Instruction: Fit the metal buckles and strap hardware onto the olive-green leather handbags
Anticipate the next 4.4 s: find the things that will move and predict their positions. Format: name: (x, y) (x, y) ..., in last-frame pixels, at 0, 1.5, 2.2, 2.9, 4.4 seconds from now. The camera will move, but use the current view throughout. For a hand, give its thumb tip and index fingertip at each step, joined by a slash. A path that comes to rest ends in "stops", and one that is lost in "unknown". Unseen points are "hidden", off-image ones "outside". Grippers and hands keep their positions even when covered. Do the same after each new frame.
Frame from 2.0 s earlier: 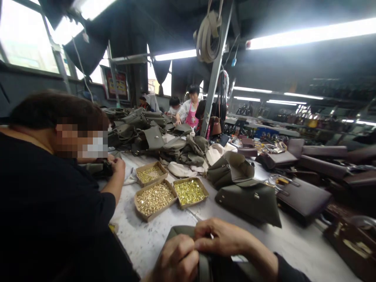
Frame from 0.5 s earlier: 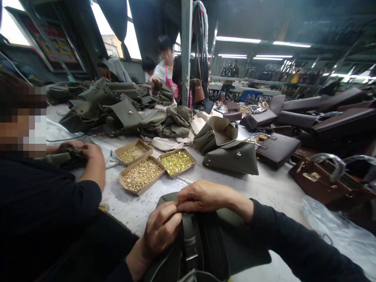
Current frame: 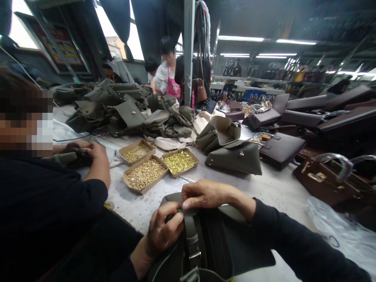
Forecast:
olive-green leather handbag: (209, 241) (210, 241) (210, 241) (211, 241) (181, 225)
left hand: (178, 215)/(182, 217) (181, 214)/(185, 217) (182, 214)/(184, 215) (181, 212)/(185, 214) (160, 183)/(159, 177)
right hand: (181, 211)/(187, 207) (185, 210)/(184, 209) (187, 209)/(186, 208) (188, 207)/(187, 207) (191, 275)/(181, 265)

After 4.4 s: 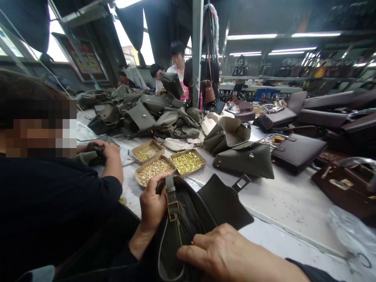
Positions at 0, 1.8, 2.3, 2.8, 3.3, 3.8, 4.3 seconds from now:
olive-green leather handbag: (188, 223) (194, 220) (197, 229) (197, 233) (202, 237) (203, 230) (201, 232)
right hand: (197, 273)/(187, 262) (227, 188)/(219, 185) (227, 192)/(218, 188) (230, 191)/(221, 187) (230, 193)/(222, 189) (220, 196)/(218, 190) (219, 198)/(215, 196)

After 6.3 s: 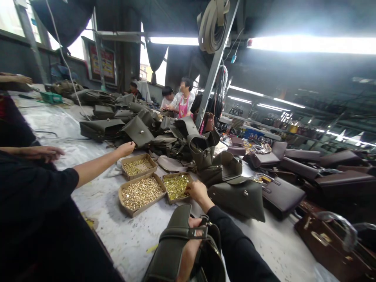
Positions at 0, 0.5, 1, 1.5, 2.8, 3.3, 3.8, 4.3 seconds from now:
olive-green leather handbag: hidden hidden (195, 264) (203, 267) (203, 267) (205, 269) (209, 273) (203, 272)
small gold rivet: hidden (189, 183) (212, 198) (213, 226) hidden hidden hidden hidden
right hand: (184, 190)/(187, 190) (188, 181)/(190, 186) (214, 202)/(214, 203) (215, 228)/(214, 233) (217, 229)/(214, 222) (216, 230)/(213, 224) (216, 232)/(215, 230) (213, 232)/(213, 233)

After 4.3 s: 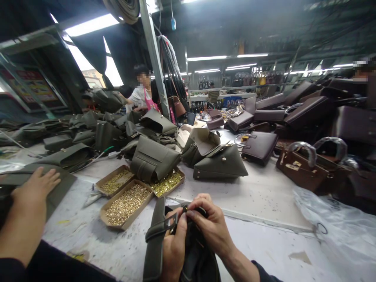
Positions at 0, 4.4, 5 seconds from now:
olive-green leather handbag: (188, 251) outside outside
left hand: (182, 216)/(182, 212) (168, 233)/(181, 217) (179, 224)/(183, 217)

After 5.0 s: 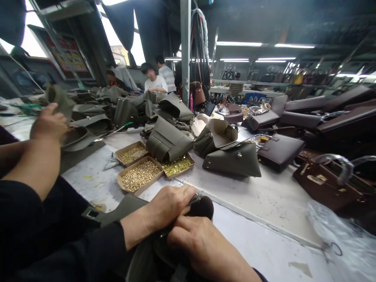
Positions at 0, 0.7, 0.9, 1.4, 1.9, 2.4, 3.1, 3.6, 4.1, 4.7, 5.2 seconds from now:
olive-green leather handbag: (162, 251) (154, 246) (160, 245) (168, 241) (171, 239) (173, 240) (171, 241) (173, 242) (174, 243) (175, 243) (178, 244)
left hand: (185, 203)/(190, 198) (191, 201)/(200, 187) (186, 192)/(193, 180) (184, 187)/(188, 186) (189, 187)/(193, 184) (190, 188)/(194, 187) (190, 189)/(194, 189) (190, 189)/(194, 190) (191, 189)/(194, 190) (191, 188)/(196, 187) (191, 191)/(194, 186)
right hand: (176, 241)/(173, 249) (171, 240)/(173, 245) (182, 218)/(175, 224) (193, 200)/(184, 203) (194, 199)/(187, 197) (196, 198)/(190, 197) (195, 197)/(190, 198) (195, 195)/(190, 197) (196, 196)/(191, 198) (193, 195)/(196, 192) (198, 194)/(197, 192)

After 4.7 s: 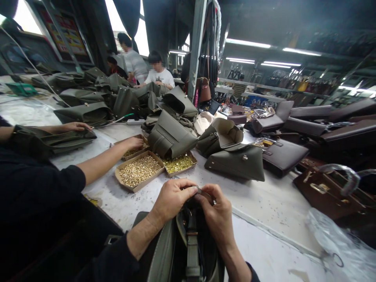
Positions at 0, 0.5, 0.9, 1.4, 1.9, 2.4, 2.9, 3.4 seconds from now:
olive-green leather handbag: (179, 247) (182, 248) (183, 251) (186, 255) (188, 255) (188, 254) (188, 241) (188, 242)
left hand: (197, 189)/(202, 187) (196, 192)/(199, 186) (191, 196)/(195, 185) (192, 194)/(193, 190) (192, 193)/(191, 189) (197, 193)/(194, 190) (197, 190)/(196, 191) (198, 187)/(195, 190)

